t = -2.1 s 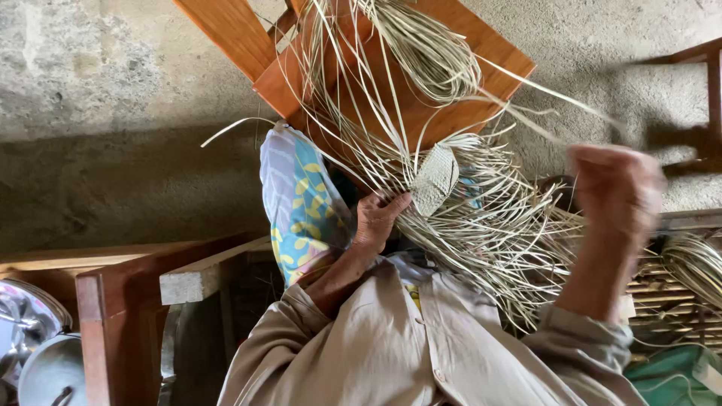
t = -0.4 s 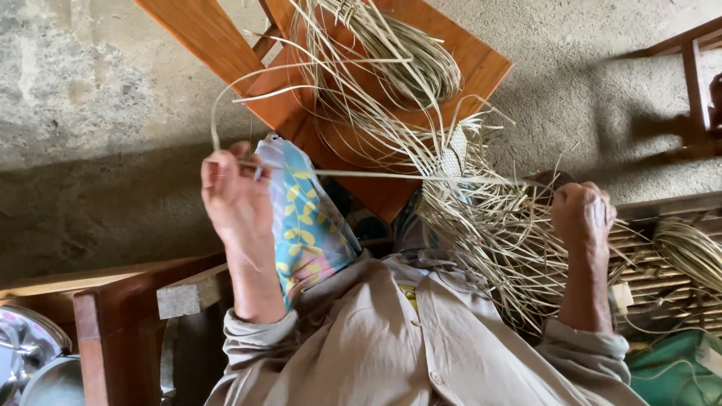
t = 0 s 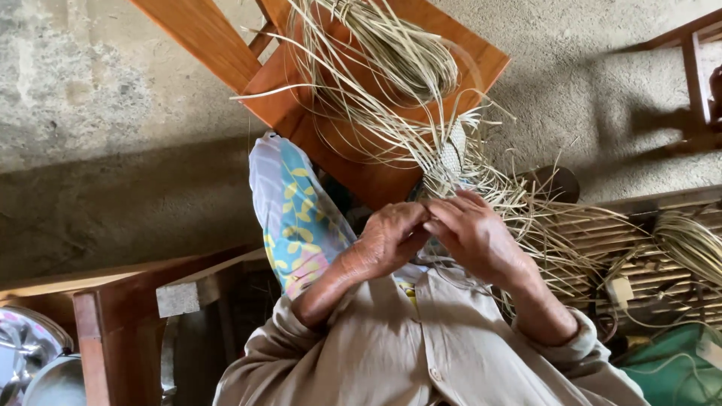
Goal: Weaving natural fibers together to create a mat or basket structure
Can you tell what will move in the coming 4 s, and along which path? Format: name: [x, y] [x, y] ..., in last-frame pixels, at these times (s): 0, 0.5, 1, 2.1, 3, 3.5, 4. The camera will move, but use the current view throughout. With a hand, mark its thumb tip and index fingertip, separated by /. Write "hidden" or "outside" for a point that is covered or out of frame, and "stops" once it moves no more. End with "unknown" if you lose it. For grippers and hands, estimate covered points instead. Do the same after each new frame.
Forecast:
single long straw strand: [429, 214] [396, 157] [390, 165] [389, 156] [402, 163] [399, 165] [400, 146]
left hand: [433, 228]/[429, 227] [300, 158]/[294, 157] [419, 189]/[407, 194] [412, 182]/[404, 186] [319, 120]/[315, 126] [326, 95]/[322, 99] [334, 80]/[307, 79]
right hand: [431, 225]/[422, 209] [546, 160]/[543, 165] [418, 198]/[419, 197] [421, 199]/[416, 187] [545, 256]/[540, 255] [637, 293]/[634, 306] unknown

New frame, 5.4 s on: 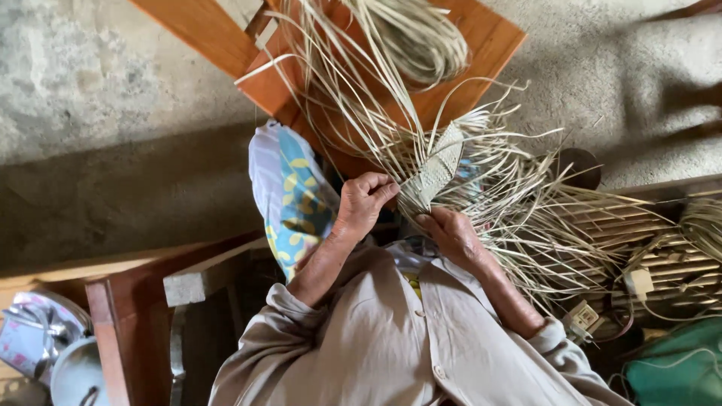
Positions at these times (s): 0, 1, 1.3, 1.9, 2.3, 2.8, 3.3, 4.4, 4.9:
partly woven straw piece with loose ends: [434, 175] [429, 171] [425, 167] [434, 148] [434, 144] [437, 141] [437, 144] [441, 140] [446, 141]
left hand: [398, 187]/[396, 188] [393, 196]/[387, 202] [392, 199]/[388, 204] [393, 194]/[389, 199] [395, 191]/[394, 195] [395, 194]/[397, 199] [401, 189]/[400, 200] [396, 185]/[401, 192] [404, 180]/[403, 184]
right hand: [420, 219]/[432, 233] [427, 234]/[433, 211] [487, 215]/[482, 154] [383, 187]/[381, 187] [388, 177]/[398, 188] [387, 180]/[393, 184] [403, 187]/[399, 195] [408, 182]/[409, 182] [399, 177]/[408, 177]

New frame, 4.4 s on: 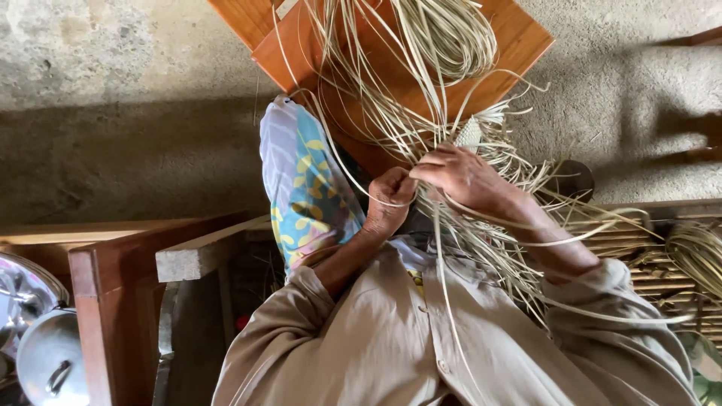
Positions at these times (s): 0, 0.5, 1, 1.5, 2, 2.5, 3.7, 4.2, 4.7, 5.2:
partly woven straw piece with loose ends: [464, 138] [473, 139] [472, 135] [473, 134] [475, 136] [476, 136] [463, 142] [448, 193] [457, 149] [449, 146]
left hand: [411, 177]/[415, 185] [423, 173]/[423, 177] [421, 175]/[421, 181] [423, 174]/[424, 177] [430, 180]/[424, 186] [428, 183]/[418, 183] [421, 184]/[428, 175] [419, 194]/[425, 187] [415, 184]/[427, 176] [407, 173]/[416, 165]
right hand: [425, 175]/[425, 176] [420, 170]/[429, 171] [430, 166]/[418, 166] [426, 174]/[425, 167] [432, 164]/[436, 169] [430, 170]/[428, 167] [437, 178]/[432, 171] [440, 166]/[452, 167] [442, 190]/[440, 194] [386, 200]/[403, 169]

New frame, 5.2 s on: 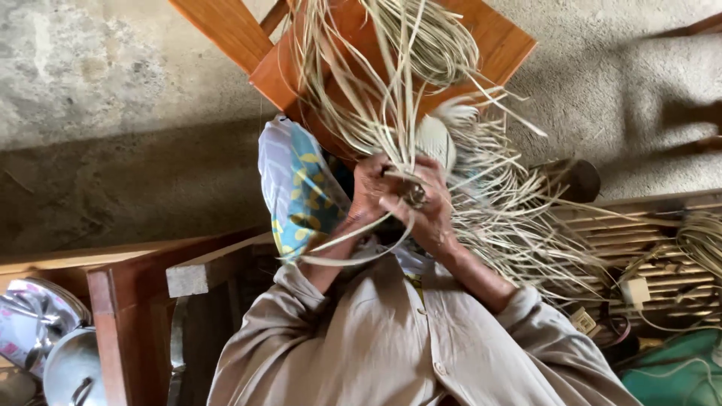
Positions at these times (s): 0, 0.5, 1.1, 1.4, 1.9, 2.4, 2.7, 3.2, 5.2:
partly woven straw piece with loose ends: [434, 147] [434, 161] [453, 167] [446, 170] [436, 169] [437, 169] [443, 155] [444, 156] [442, 168]
left hand: [397, 176]/[405, 168] [406, 176]/[406, 172] [429, 179]/[427, 168] [360, 108]/[359, 111] [407, 182]/[397, 194] [408, 183]/[396, 171] [418, 185]/[410, 180] [416, 182]/[408, 179] [375, 173]/[379, 172]
right hand: [376, 203]/[391, 172] [621, 168]/[612, 179] [429, 226]/[445, 213] [431, 219]/[441, 223] [416, 218]/[425, 220] [418, 221]/[426, 219] [414, 189]/[408, 173] [408, 187]/[411, 181] [412, 222]/[433, 224]

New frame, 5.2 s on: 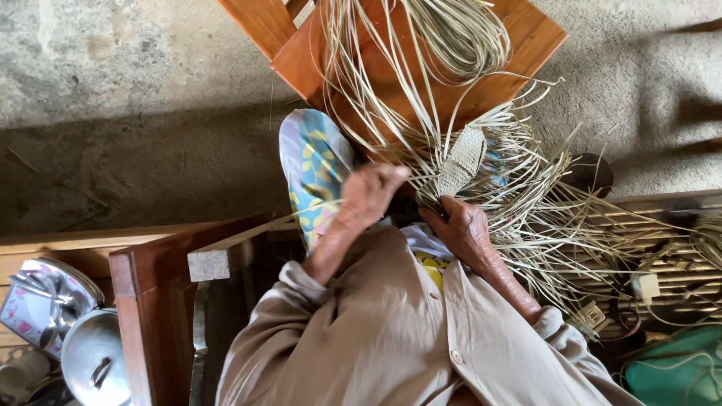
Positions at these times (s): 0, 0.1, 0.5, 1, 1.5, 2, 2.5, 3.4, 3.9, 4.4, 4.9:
partly woven straw piece with loose ends: [458, 164] [457, 165] [454, 160] [458, 161] [462, 160] [455, 160] [462, 139] [469, 141] stops
thin split straw strand: [322, 205] [329, 208] [320, 221] [315, 223] [315, 226] [315, 228] hidden hidden hidden hidden hidden
left hand: [391, 167]/[397, 166] [417, 183]/[406, 190] [415, 194]/[408, 196] [417, 191]/[410, 192] [422, 191]/[415, 194] [416, 189]/[414, 189] [417, 191]/[416, 187] [420, 189]/[416, 197] [417, 185]/[414, 184] [416, 181]/[416, 180] [428, 184]/[418, 187]
right hand: [425, 218]/[446, 220] [425, 218]/[445, 220] [424, 215]/[439, 213] [423, 215]/[422, 194] [438, 226]/[444, 201] [515, 199]/[523, 141] [429, 190]/[419, 175] [406, 174]/[426, 177] [415, 180]/[418, 176] [418, 192]/[422, 190] [412, 174]/[430, 177]

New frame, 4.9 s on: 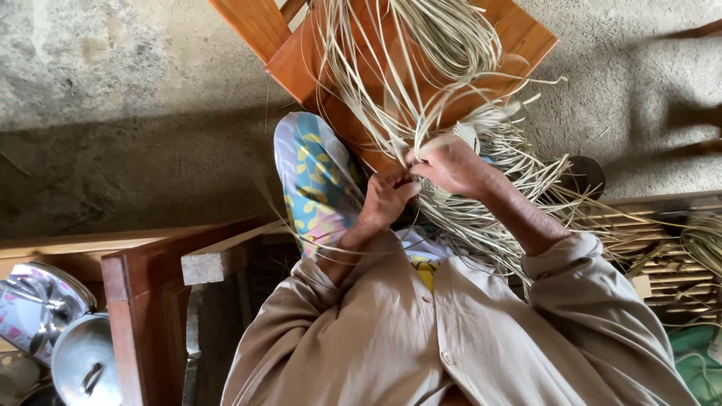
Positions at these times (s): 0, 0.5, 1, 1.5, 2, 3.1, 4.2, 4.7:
left hand: [425, 181]/[415, 184] [424, 181]/[416, 185] [424, 173]/[418, 183] [428, 177]/[411, 185] [411, 174]/[409, 177] [419, 180]/[400, 187] [423, 175]/[408, 173] [422, 165]/[415, 167]
right hand: [409, 171]/[427, 174] [420, 170]/[427, 172] [429, 175]/[429, 170] [425, 171]/[426, 169] [416, 176]/[422, 173] [420, 167]/[422, 165] [411, 138]/[418, 155] [409, 154]/[416, 154]

